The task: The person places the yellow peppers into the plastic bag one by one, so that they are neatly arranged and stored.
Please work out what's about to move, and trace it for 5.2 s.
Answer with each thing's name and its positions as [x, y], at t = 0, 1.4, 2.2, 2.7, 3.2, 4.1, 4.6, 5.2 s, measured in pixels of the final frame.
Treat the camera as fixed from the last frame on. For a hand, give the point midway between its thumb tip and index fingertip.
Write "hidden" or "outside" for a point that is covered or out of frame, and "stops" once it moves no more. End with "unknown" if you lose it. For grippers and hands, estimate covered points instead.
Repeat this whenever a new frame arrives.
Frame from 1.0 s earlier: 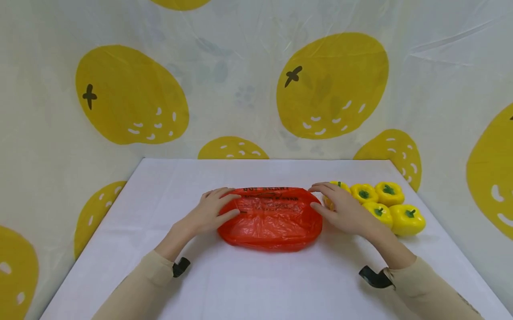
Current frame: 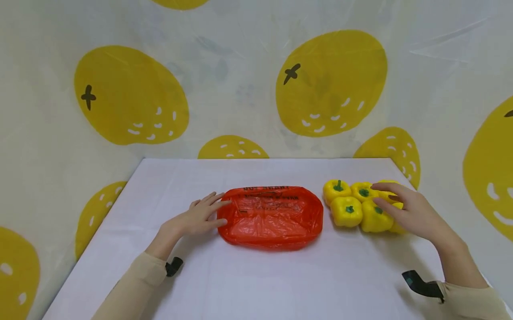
yellow bell pepper: [399, 224] [407, 220] [415, 215] [422, 200] [393, 183] [336, 181] [319, 183] [291, 192]
right hand: [380, 196] [415, 215] [427, 211] [435, 196] [405, 179] [343, 176] [326, 179] [298, 190]

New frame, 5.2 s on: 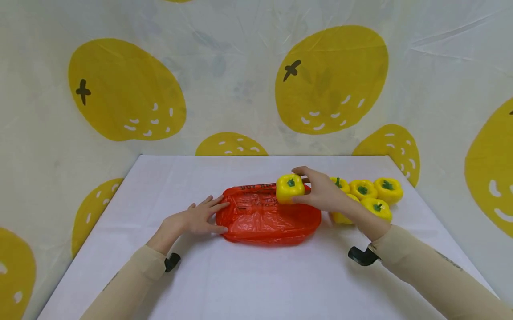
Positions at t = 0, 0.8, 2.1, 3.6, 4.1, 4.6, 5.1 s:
yellow bell pepper: [290, 188] [263, 195] [245, 196] stops
right hand: [297, 186] [268, 193] [251, 194] [323, 175] [361, 167] [385, 171] [397, 177]

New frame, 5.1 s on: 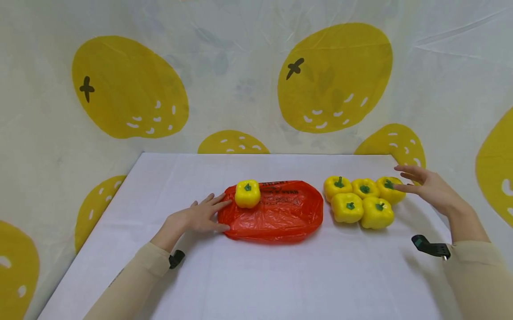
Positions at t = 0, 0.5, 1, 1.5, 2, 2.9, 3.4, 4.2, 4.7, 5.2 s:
yellow bell pepper: [390, 189] [390, 189] [391, 188] [392, 189] [396, 189] [390, 171] [371, 167] [337, 177] [319, 185] [296, 196]
right hand: [400, 176] [399, 185] [401, 187] [403, 187] [410, 185] [405, 167] [384, 165] [347, 174] [327, 184] [304, 195]

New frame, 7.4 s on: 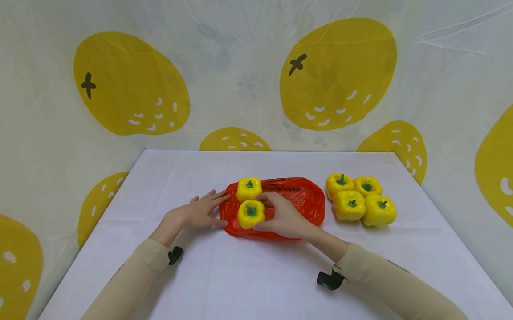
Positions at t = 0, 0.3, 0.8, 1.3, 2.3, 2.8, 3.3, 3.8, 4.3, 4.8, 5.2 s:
right hand: [260, 213] [259, 213] [257, 212] [259, 211] [292, 200] [319, 197] [354, 191] [380, 192] [391, 196] [389, 203] [389, 206]

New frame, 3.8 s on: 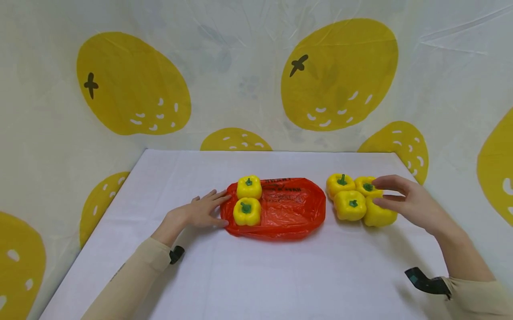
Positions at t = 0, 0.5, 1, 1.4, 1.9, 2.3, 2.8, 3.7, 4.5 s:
yellow bell pepper: [380, 212] [380, 212] [380, 212] [379, 210] [381, 210] [385, 207] [392, 195] [362, 173] [324, 175]
right hand: [381, 192] [392, 197] [390, 204] [390, 206] [391, 208] [397, 205] [404, 193] [375, 170] [333, 175]

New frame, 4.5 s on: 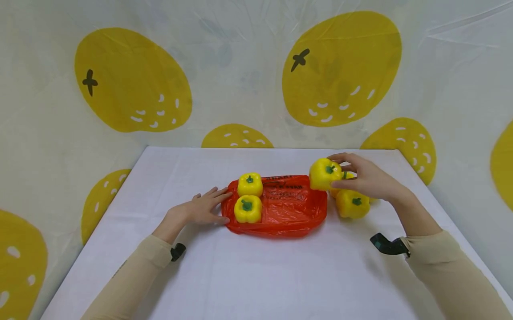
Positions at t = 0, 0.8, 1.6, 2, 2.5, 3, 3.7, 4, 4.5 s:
yellow bell pepper: [325, 174] [295, 184] [278, 189] stops
right hand: [335, 173] [304, 182] [287, 187] [283, 186] [284, 186] [296, 182] [329, 179] [346, 174] [369, 172]

